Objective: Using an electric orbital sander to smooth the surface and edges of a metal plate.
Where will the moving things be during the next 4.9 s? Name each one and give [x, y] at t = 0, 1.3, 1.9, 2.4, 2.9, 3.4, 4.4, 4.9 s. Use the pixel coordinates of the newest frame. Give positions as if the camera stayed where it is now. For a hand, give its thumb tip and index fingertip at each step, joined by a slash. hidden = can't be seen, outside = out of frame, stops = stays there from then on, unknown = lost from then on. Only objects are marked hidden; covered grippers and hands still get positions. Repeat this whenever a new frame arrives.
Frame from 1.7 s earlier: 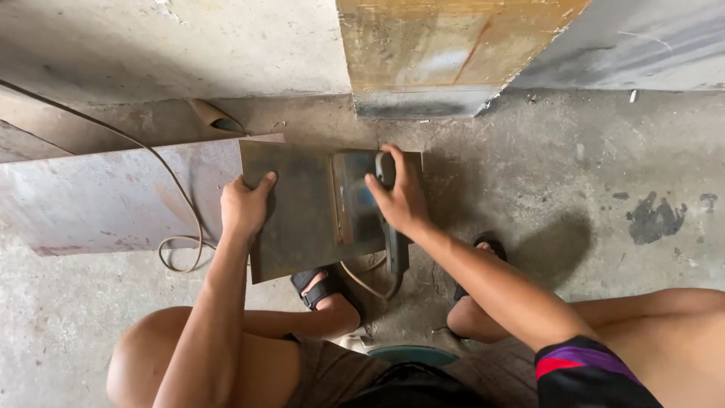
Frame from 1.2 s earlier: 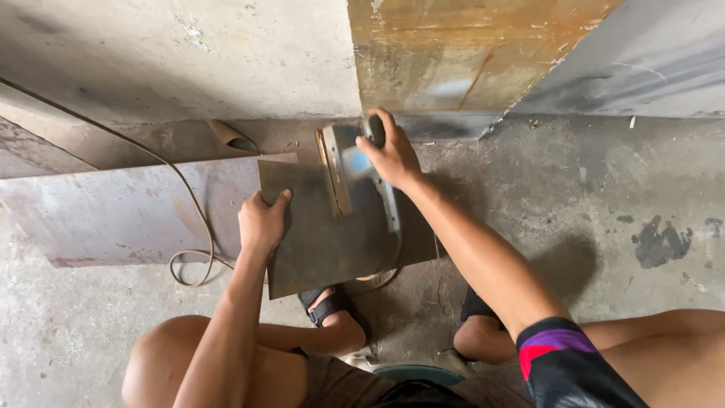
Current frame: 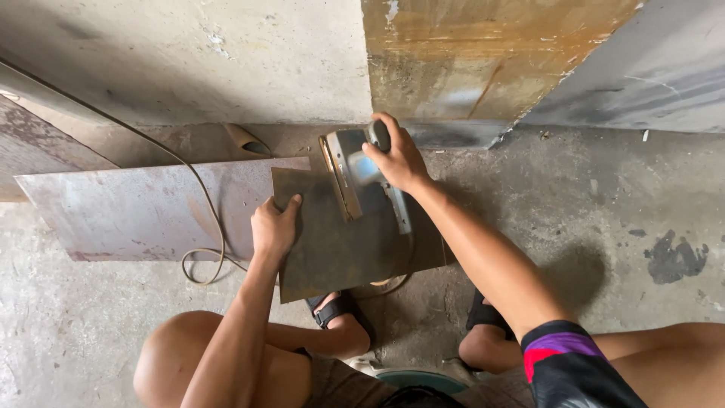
corded electric orbital sander: [367, 173] [374, 177] [373, 184] [399, 211] [405, 215] [378, 191] [405, 222] [405, 219]
right hand: [360, 148]/[371, 117] [372, 155]/[379, 123] [369, 162]/[376, 130] [399, 191]/[405, 165] [405, 196]/[413, 168] [379, 170]/[386, 139] [408, 203]/[417, 175] [406, 200]/[415, 171]

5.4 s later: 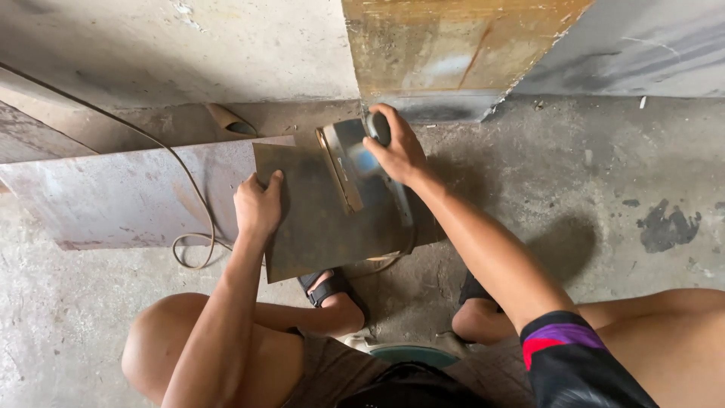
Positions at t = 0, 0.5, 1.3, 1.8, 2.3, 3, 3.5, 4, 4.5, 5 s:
corded electric orbital sander: [365, 165] [376, 172] [366, 162] [373, 167] [396, 185] [389, 178] [390, 216] [391, 235] [374, 225] [362, 212]
right hand: [362, 141]/[370, 110] [378, 150]/[386, 120] [365, 140]/[372, 108] [371, 145]/[381, 115] [397, 163]/[409, 138] [389, 153]/[400, 129] [393, 199]/[405, 172] [398, 214]/[412, 187] [377, 206]/[391, 178] [363, 190]/[375, 160]

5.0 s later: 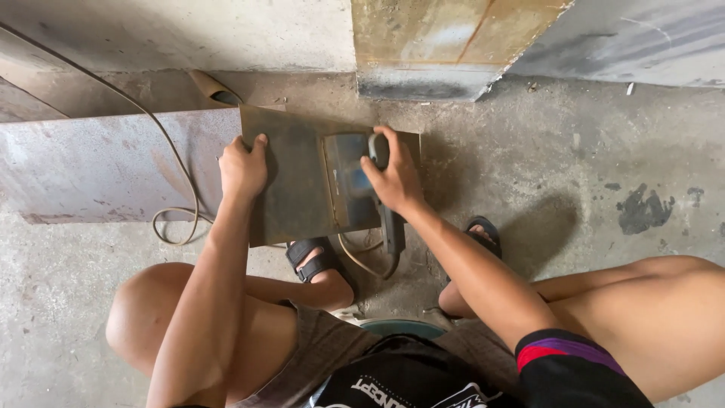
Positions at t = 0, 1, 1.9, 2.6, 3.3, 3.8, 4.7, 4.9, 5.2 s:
corded electric orbital sander: [358, 184] [368, 152] [375, 179] [362, 181] [366, 165] [362, 174] [350, 136] [341, 172] [362, 163]
left hand: [260, 138]/[254, 149] [258, 144]/[254, 158] [265, 135]/[261, 150] [261, 141]/[258, 156] [263, 141]/[259, 157] [260, 139]/[259, 157] [261, 134]/[259, 154] [252, 123]/[258, 159] [247, 120]/[261, 157]
right hand: [359, 161]/[372, 131] [370, 123]/[387, 100] [378, 154]/[394, 131] [365, 156]/[377, 126] [365, 139]/[379, 111] [365, 153]/[377, 122] [350, 111]/[362, 77] [344, 152]/[351, 115] [363, 142]/[373, 112]

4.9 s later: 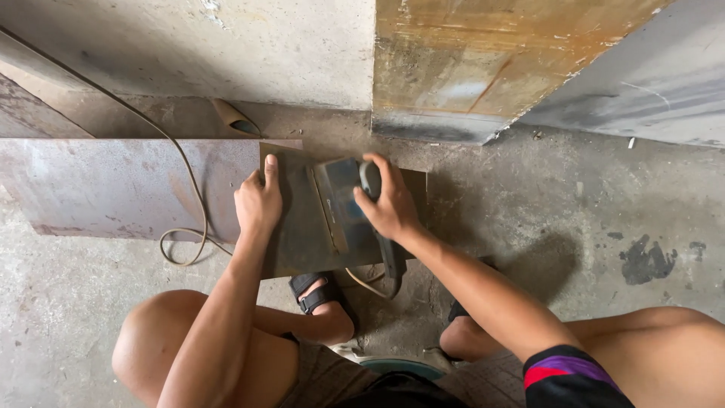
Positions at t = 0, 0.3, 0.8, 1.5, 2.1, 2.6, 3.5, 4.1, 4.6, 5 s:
corded electric orbital sander: [352, 209] [372, 200] [365, 228] [358, 206] [368, 201] [351, 175] [354, 185] [385, 196] [346, 173] [386, 190]
left hand: [271, 158]/[272, 190] [267, 155]/[275, 189] [260, 158]/[274, 186] [250, 156]/[274, 181] [222, 147]/[288, 150] [227, 145]/[293, 145] [218, 150]/[288, 146] [235, 140]/[298, 140] [237, 138]/[281, 144] [237, 139]/[271, 152]
right hand: [357, 190]/[366, 156] [375, 181]/[386, 152] [367, 215]/[376, 182] [363, 188]/[373, 155] [381, 201]/[384, 163] [368, 175]/[371, 141] [370, 191]/[373, 158] [399, 194]/[406, 167] [362, 170]/[369, 135] [392, 170]/[407, 151]

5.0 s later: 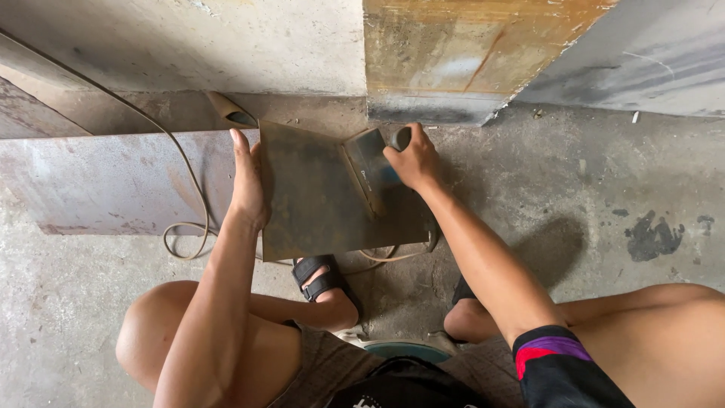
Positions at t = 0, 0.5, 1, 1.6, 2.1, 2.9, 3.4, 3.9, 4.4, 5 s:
dark metal plate: [339, 195] [342, 195] [343, 195] [340, 206] [348, 213] [354, 214] [356, 212] [348, 213] [341, 217] [343, 217]
corded electric orbital sander: [383, 173] [383, 185] [378, 185] [385, 196] [398, 171] [415, 181] [413, 167] [405, 162] [397, 160] [384, 197]
left hand: [227, 122]/[265, 138] [259, 134]/[270, 138] [271, 144]/[281, 149] [274, 173]/[278, 179] [283, 178]/[285, 186] [292, 179]/[294, 184] [294, 177]/[297, 182] [285, 178]/[285, 183] [272, 183]/[269, 195] [262, 186]/[261, 199]
right hand: [388, 154]/[403, 134] [382, 162]/[402, 142] [382, 161]/[400, 141] [396, 177]/[417, 157] [417, 148]/[440, 130] [438, 164]/[460, 148] [437, 150]/[458, 130] [423, 143]/[446, 122] [414, 137]/[434, 120] [390, 176]/[407, 157]

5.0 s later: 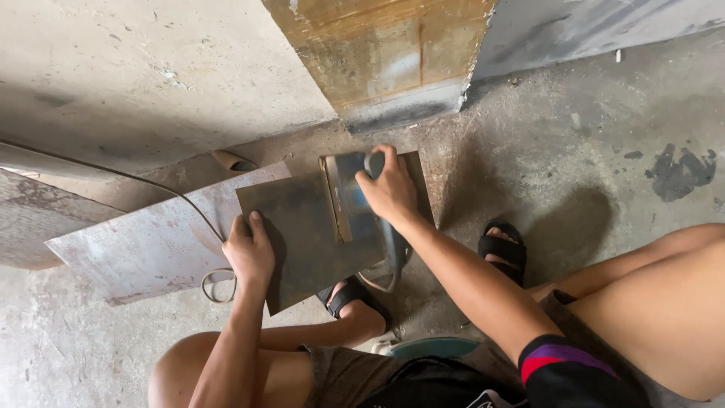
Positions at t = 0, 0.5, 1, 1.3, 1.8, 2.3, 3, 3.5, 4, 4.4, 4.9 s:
dark metal plate: [333, 227] [335, 220] [335, 216] [339, 219] [337, 217] [338, 218] [337, 220] [337, 215] [331, 209] stops
corded electric orbital sander: [359, 198] [361, 210] [353, 212] [362, 183] [372, 200] [372, 212] [375, 202] [364, 213] [358, 199] [372, 192] [386, 193]
left hand: [252, 216]/[255, 228] [247, 204]/[250, 218] [247, 198]/[252, 211] [251, 198]/[256, 212] [250, 198]/[256, 211] [249, 197]/[255, 211] [252, 200]/[258, 211] [252, 194]/[258, 209] [261, 188]/[266, 200] [266, 183]/[269, 195] [262, 191]/[266, 200]
right hand: [358, 177]/[372, 156] [359, 194]/[372, 172] [354, 196]/[370, 176] [361, 161]/[383, 143] [372, 182]/[391, 162] [374, 193]/[389, 175] [380, 184]/[395, 163] [369, 200]/[380, 175] [366, 183]/[377, 155] [383, 176]/[399, 152] [394, 176]/[410, 156]

